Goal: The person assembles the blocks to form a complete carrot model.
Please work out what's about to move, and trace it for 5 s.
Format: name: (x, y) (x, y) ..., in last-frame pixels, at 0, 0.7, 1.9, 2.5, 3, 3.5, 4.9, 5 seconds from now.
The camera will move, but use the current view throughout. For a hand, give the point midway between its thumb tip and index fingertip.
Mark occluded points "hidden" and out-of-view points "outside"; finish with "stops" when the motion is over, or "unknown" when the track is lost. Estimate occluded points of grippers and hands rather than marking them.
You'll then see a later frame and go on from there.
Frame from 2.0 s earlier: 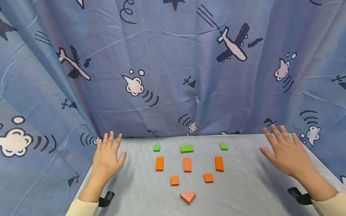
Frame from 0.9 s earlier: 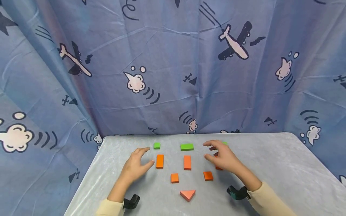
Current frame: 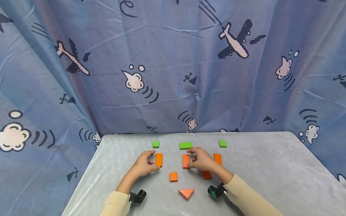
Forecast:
orange rectangular block: (159, 160) (159, 160) (170, 159) (177, 160) stops
left hand: (164, 159) (166, 159) (177, 159) (184, 160) stops
right hand: (192, 159) (191, 161) (192, 162) (192, 161) (192, 161) (192, 161) (213, 155) (215, 155)

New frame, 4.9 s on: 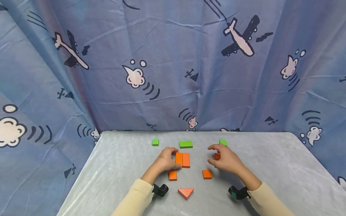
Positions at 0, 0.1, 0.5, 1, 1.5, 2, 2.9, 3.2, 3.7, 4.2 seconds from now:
orange rectangular block: (217, 157) (217, 157) (217, 157) (218, 160) (218, 160) (215, 160) (213, 159) (204, 159) (196, 160) (193, 160)
right hand: (214, 154) (216, 155) (221, 160) (221, 161) (221, 161) (219, 158) (216, 160) (208, 158) (199, 160) (196, 161)

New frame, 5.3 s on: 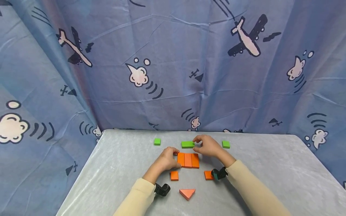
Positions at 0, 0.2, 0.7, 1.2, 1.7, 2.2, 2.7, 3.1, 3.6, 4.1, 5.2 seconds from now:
right hand: (199, 146) (198, 144) (196, 144) (197, 145) (197, 148) (197, 150) (197, 151) (197, 151) (198, 148) (206, 144) (228, 141)

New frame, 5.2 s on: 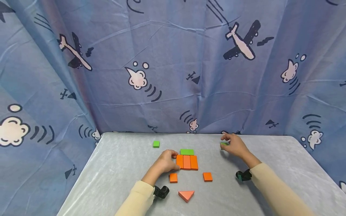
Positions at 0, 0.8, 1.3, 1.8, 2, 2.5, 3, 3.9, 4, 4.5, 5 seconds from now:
small green square block: (224, 145) (223, 145) (216, 145) (204, 145) (200, 146) (196, 147) stops
right hand: (226, 142) (227, 146) (220, 144) (208, 145) (203, 146) (200, 147) (200, 147) (200, 147) (200, 147) (202, 147) (202, 157)

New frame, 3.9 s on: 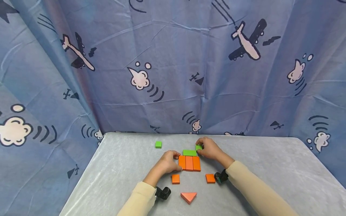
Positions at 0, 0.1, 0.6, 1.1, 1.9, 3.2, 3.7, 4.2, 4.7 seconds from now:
small green square block: (158, 145) (158, 145) (158, 145) (158, 145) (158, 145) (158, 145) (159, 145) (159, 145) (169, 145)
left hand: (187, 162) (187, 162) (187, 162) (187, 162) (188, 162) (166, 143) (165, 143) (165, 145) (175, 146)
right hand: (203, 148) (203, 148) (205, 148) (205, 158) (203, 164) stops

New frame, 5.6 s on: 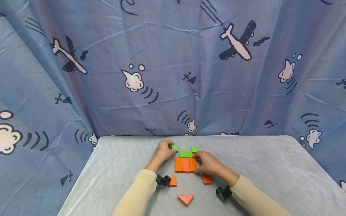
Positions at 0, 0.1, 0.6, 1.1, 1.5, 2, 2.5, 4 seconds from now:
left hand: (181, 147) (182, 148) (182, 148) (182, 149) (181, 148) (180, 155) (179, 170) (181, 179)

